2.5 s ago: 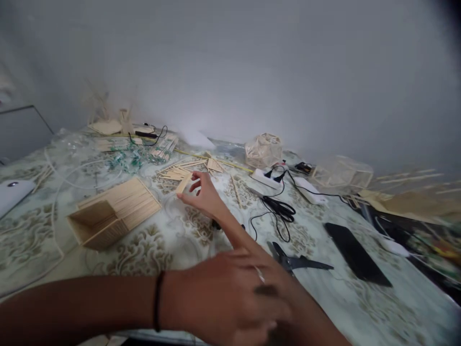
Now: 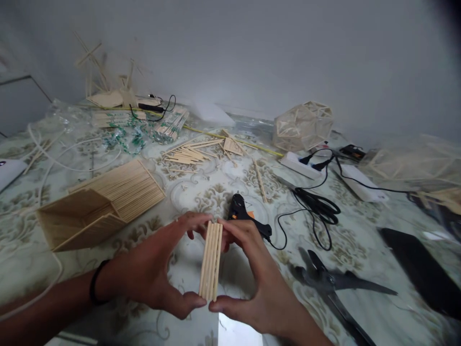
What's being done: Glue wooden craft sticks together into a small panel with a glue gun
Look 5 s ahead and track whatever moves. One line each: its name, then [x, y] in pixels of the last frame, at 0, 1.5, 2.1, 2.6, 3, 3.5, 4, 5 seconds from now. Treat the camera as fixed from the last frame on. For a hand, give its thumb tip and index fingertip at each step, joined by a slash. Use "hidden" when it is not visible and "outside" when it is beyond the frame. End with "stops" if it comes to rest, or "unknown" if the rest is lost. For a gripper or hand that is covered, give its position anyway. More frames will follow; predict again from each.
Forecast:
small wooden stick panel: [211, 261] [205, 264] [204, 264] [204, 250] [205, 231] [216, 229] [214, 235] [214, 236]
left hand: [201, 301]/[215, 219] [190, 299]/[217, 228] [192, 307]/[216, 226] [194, 281]/[212, 212] [205, 263]/[199, 203] [191, 218]/[193, 217] [192, 222]/[192, 223] [192, 222]/[192, 229]
right hand: [199, 311]/[216, 222] [200, 306]/[213, 231] [202, 309]/[211, 230] [200, 284]/[211, 220] [210, 251]/[210, 260] [238, 233]/[236, 244] [238, 238]/[236, 252] [243, 243]/[241, 265]

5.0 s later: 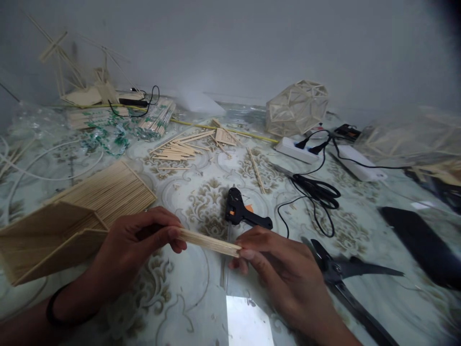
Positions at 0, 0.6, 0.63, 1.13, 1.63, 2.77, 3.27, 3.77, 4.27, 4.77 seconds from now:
small wooden stick panel: [209, 242] [206, 242] [206, 242] [203, 238] [212, 229] [206, 265] [206, 268] [205, 267] [203, 264] [195, 236]
left hand: [183, 229]/[183, 237] [181, 226]/[181, 233] [180, 224]/[180, 232] [177, 222]/[175, 232] [177, 223]/[185, 214] [199, 313]/[208, 219] [198, 316]/[209, 221] [193, 314]/[206, 223] [195, 311]/[205, 222] [195, 272]/[194, 204]
right hand: [242, 246]/[241, 273] [232, 246]/[234, 266] [232, 246]/[233, 266] [227, 253]/[226, 229] [228, 253]/[232, 238] [201, 315]/[222, 223] [203, 311]/[220, 225] [203, 316]/[221, 234] [200, 308]/[218, 243] [242, 222]/[242, 204]

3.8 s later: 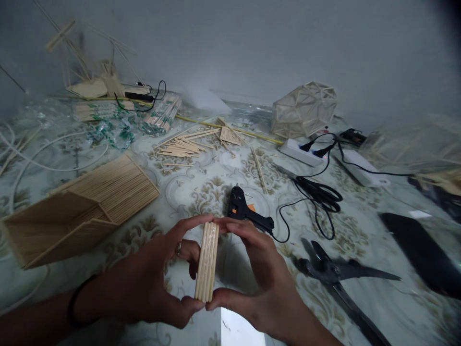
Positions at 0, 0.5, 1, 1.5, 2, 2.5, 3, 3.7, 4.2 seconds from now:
small wooden stick panel: [207, 261] [206, 258] [198, 231] [194, 222] [193, 224] [193, 224] [194, 229] [196, 236] [197, 238]
black hot glue gun: [246, 209] [246, 209] [245, 210] [256, 203] [252, 245] [251, 250] [247, 250] [247, 248] [248, 245]
left hand: [194, 305]/[209, 219] [196, 303]/[209, 218] [198, 266]/[197, 200] [195, 259]/[190, 194] [192, 262]/[192, 195] [193, 264]/[189, 192] [196, 274]/[194, 195] [194, 275]/[194, 201] [194, 281]/[196, 204]
right hand: [205, 307]/[226, 229] [202, 300]/[223, 238] [243, 220]/[244, 203] [261, 219]/[248, 207] [245, 255]/[236, 243] [245, 261]/[235, 243] [241, 259]/[234, 246] [239, 258]/[234, 245] [238, 254]/[234, 241]

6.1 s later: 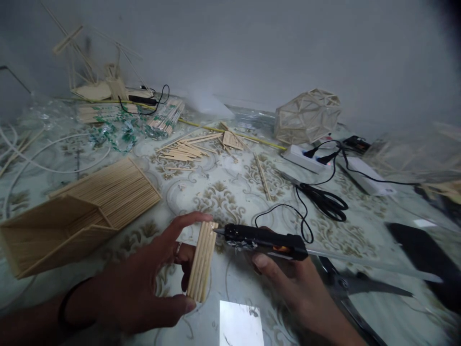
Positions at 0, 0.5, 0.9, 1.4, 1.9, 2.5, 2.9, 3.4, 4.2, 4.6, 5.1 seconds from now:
small wooden stick panel: [202, 261] [201, 250] [199, 254] [201, 250] [196, 248] [195, 242] [193, 239] [191, 233] [194, 240] [197, 250] [196, 257]
black hot glue gun: [264, 242] [275, 242] [257, 247] [254, 253] [250, 258] [250, 267] [252, 271] [248, 263] [247, 269] [250, 253] [252, 249]
left hand: [196, 308]/[204, 222] [200, 297]/[202, 211] [197, 307]/[199, 215] [198, 312]/[199, 210] [201, 301]/[200, 211] [199, 293]/[199, 206] [197, 288]/[195, 203] [198, 280]/[196, 200] [199, 293]/[197, 203] [198, 303]/[200, 212] [194, 318]/[203, 218]
right hand: [250, 248]/[242, 239] [257, 249]/[247, 245] [244, 257]/[238, 240] [240, 264]/[233, 247] [231, 270]/[223, 270] [234, 282]/[221, 272] [238, 286]/[222, 266] [233, 277]/[222, 272] [234, 283]/[224, 277] [233, 265]/[227, 266] [240, 261]/[233, 239]

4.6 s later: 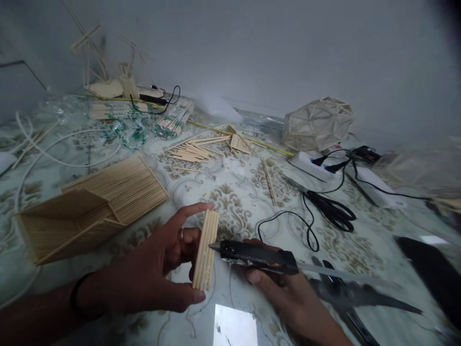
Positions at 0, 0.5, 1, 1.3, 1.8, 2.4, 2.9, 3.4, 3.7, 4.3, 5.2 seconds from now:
small wooden stick panel: [206, 250] [205, 257] [205, 260] [205, 259] [202, 255] hidden hidden [215, 267] [214, 266] [209, 261] [212, 253]
black hot glue gun: [257, 257] [258, 253] [259, 248] [257, 249] [253, 262] [279, 230] [272, 242] [278, 255] [277, 251] [267, 257] [264, 258]
left hand: [207, 302]/[209, 212] [203, 316]/[212, 218] [202, 318]/[213, 219] stops
right hand: [240, 267]/[232, 268] [246, 264]/[238, 241] [245, 258]/[237, 238] [244, 262]/[237, 239] [238, 269]/[225, 261] [250, 235]/[245, 234] [239, 248]/[230, 239] [233, 251]/[233, 239] [235, 246]/[236, 238] [213, 275]/[233, 274] [226, 276]/[242, 273]

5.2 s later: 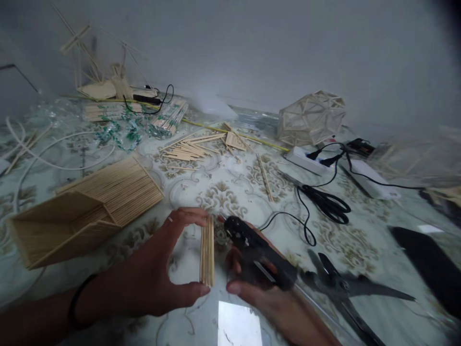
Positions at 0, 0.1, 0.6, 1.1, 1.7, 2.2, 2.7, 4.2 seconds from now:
small wooden stick panel: [207, 251] [206, 242] [206, 237] [206, 240] [207, 242] [207, 244] [208, 245] [212, 254]
black hot glue gun: [258, 254] [271, 260] [265, 279] [263, 281] [264, 282] [264, 278] [264, 273] [269, 265]
left hand: [201, 284]/[208, 227] [201, 276]/[202, 220] [200, 269]/[200, 215] [203, 275]/[202, 218] [205, 279]/[203, 220] [204, 280]/[205, 221] [204, 284]/[205, 224] [207, 301]/[212, 231]
right hand: [220, 273]/[237, 269] [232, 262]/[245, 265] [230, 297]/[233, 268] [232, 302]/[232, 265] [232, 303]/[231, 265] [233, 298]/[231, 259] [233, 291]/[231, 254] [233, 276]/[235, 245]

